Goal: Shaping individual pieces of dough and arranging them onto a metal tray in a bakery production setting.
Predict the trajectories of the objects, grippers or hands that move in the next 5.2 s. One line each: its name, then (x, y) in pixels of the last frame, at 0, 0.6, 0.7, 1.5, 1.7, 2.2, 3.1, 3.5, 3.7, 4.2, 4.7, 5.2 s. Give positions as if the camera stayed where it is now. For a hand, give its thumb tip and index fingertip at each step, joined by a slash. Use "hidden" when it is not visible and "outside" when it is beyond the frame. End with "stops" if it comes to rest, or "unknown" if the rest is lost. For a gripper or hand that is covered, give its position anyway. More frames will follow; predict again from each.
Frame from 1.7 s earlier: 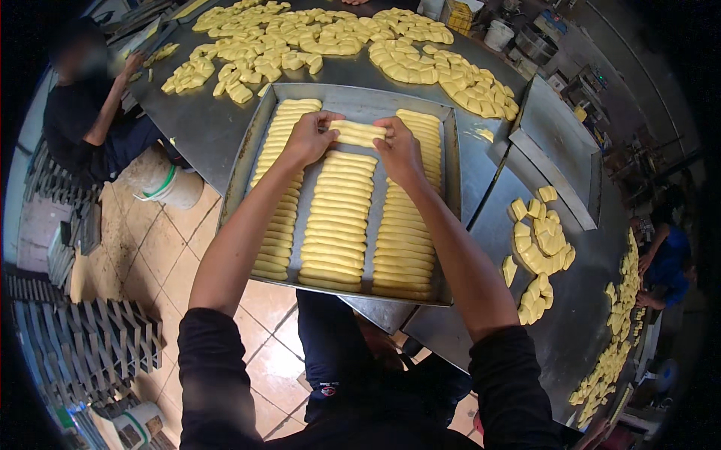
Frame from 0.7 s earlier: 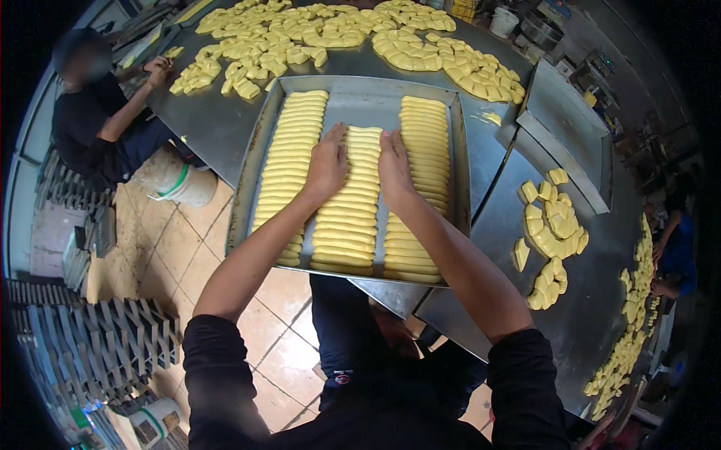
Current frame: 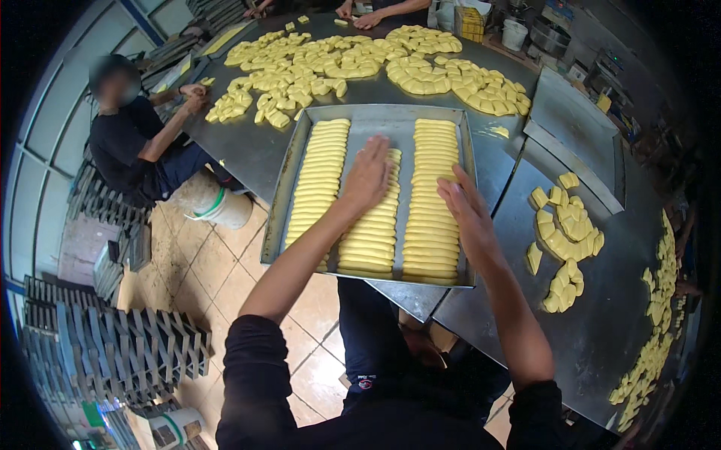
yellow dough piece: (564, 298) (564, 298) (564, 298) (559, 287) (566, 302) (545, 322) (523, 317) (525, 328) (528, 327) (505, 336) stops
left hand: (393, 163)/(386, 138) (389, 156)/(388, 136) (407, 165)/(409, 139) (499, 313)/(509, 310) (501, 318)/(513, 314) (529, 328)/(534, 316) (522, 324)/(529, 308) (525, 322)/(529, 313) (526, 315)/(527, 312) (500, 330)/(499, 320) (500, 323)/(498, 304) (504, 319)/(504, 297)
right hand: (452, 185)/(455, 169) (512, 328)/(518, 300) (535, 322)/(538, 305) (562, 285)/(566, 291) (571, 300)/(573, 295) (547, 327)/(555, 314) (526, 331)/(535, 314) (531, 329)/(534, 318) (535, 330)/(536, 319) (515, 334)/(520, 326) (512, 336)/(525, 331) (523, 329)/(534, 333)

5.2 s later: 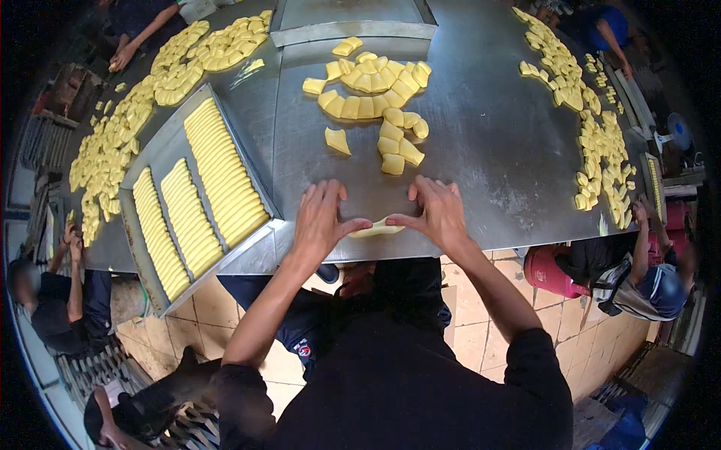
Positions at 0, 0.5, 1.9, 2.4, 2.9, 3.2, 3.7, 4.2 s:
yellow dough piece: (376, 228) (376, 232) (370, 222) (374, 219) (355, 206) (364, 202) stops
yellow dough piece: (392, 164) (392, 164) (392, 164) (392, 164) (392, 164) (391, 164) (412, 199) (368, 220)
left hand: (365, 217)/(344, 198) (371, 221)/(353, 208) (364, 219)/(334, 212) (351, 214)/(332, 211) (348, 215)/(349, 200) (340, 220)/(342, 199) (358, 229)/(361, 215) (370, 229)/(372, 211)
right hand: (400, 210)/(415, 206) (389, 219)/(405, 214) (373, 218)/(400, 208) (392, 207)/(411, 197) (377, 212)/(367, 200) (396, 174)/(394, 153) (415, 202)/(418, 198) (379, 235)/(370, 210)

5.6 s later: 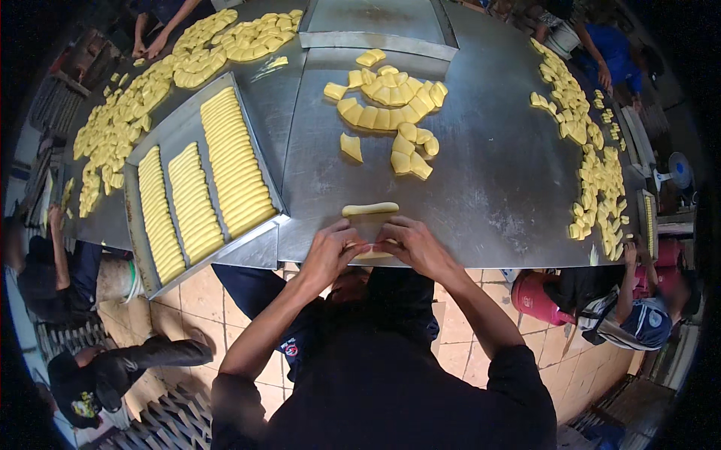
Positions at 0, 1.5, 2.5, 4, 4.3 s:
yellow dough piece: (373, 252) (375, 243) (376, 240) (368, 233) (367, 215)
left hand: (363, 247)/(360, 241) (366, 248)/(354, 228) (378, 235)/(351, 223) (354, 241)/(356, 228) (352, 225)/(350, 203)
right hand: (379, 247)/(380, 239) (385, 246)/(396, 240) (387, 238)/(409, 231) (391, 240)/(386, 225) (387, 224)/(386, 199)

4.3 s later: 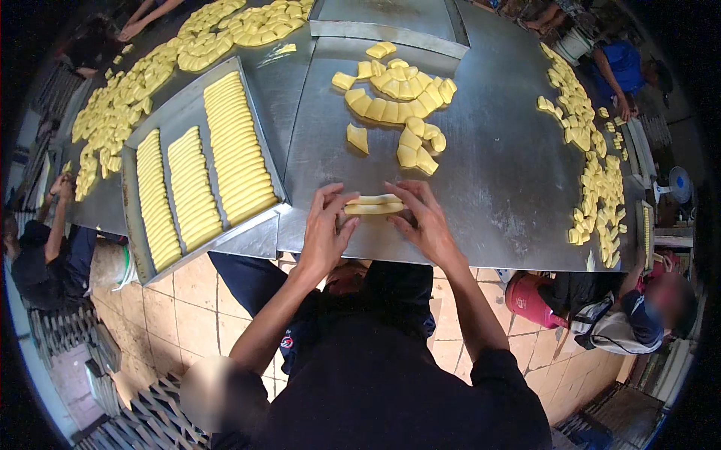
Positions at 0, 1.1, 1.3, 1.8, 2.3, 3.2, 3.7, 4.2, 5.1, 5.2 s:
yellow dough piece: (408, 159) (413, 150) (418, 172) (407, 224) (385, 221) (386, 217) (371, 242) (369, 246) (374, 239) (377, 241)
yellow dough piece: (410, 141) (410, 141) (414, 150) (411, 164) stops
left hand: (355, 218)/(354, 195) (375, 225)/(376, 195) (355, 219)/(359, 198) (397, 228)/(400, 211) (382, 225)/(380, 199) (371, 221)/(373, 212) (360, 233)/(359, 225) (362, 239)/(347, 229) stops
right hand: (391, 218)/(390, 193) (417, 155)/(419, 144) (418, 177)/(421, 173) (410, 234)/(416, 213) (388, 236)/(389, 200) (382, 224)/(379, 209) (376, 236)/(377, 227) (375, 240)/(385, 229) (394, 240)/(407, 234) (394, 245)/(402, 239)

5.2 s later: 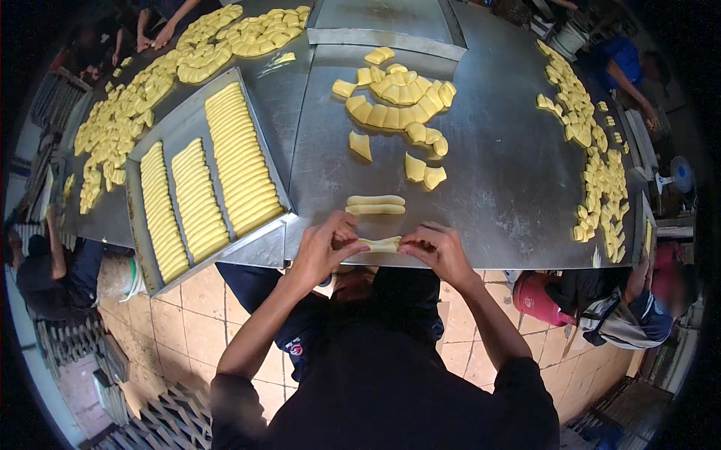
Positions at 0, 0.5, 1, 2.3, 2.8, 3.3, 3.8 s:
yellow dough piece: (383, 244) (382, 241) (381, 242) (377, 236) (374, 214) stops
left hand: (367, 244)/(350, 230) (368, 242)/(354, 224) (373, 236)/(353, 222) (355, 227)/(337, 222) (354, 223)/(357, 208) (357, 218)/(357, 192) (367, 203)/(366, 191)
right hand: (400, 248)/(408, 241) (398, 242)/(412, 236) (395, 232)/(415, 228) (398, 225)/(413, 219) (394, 226)/(393, 211) (400, 222)/(395, 186) (396, 204)/(398, 194)

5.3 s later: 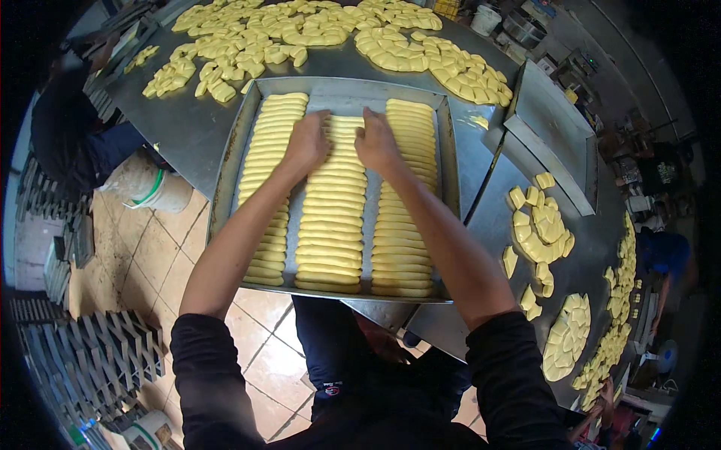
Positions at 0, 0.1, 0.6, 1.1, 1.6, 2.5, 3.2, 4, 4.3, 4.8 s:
yellow dough piece: (527, 299) (527, 299) (527, 299) (527, 299) (497, 312) (498, 333) (509, 336) (476, 336) stops
left hand: (327, 129)/(326, 113) (321, 132)/(322, 117) (375, 156)/(363, 125) (406, 168)/(402, 128) (481, 317)/(485, 299) (497, 335)/(502, 324) (506, 335)/(510, 325) (469, 330)/(470, 322) (474, 328)/(467, 316) (468, 327)/(468, 308)
right hand: (352, 131)/(364, 106) (346, 124)/(376, 109) (443, 283)/(470, 229) (522, 314)/(528, 300) (493, 319)/(507, 304) (507, 334)/(514, 317) (502, 337)/(518, 322) (480, 338)/(483, 333) (482, 339)/(487, 330) (486, 344)/(492, 340)

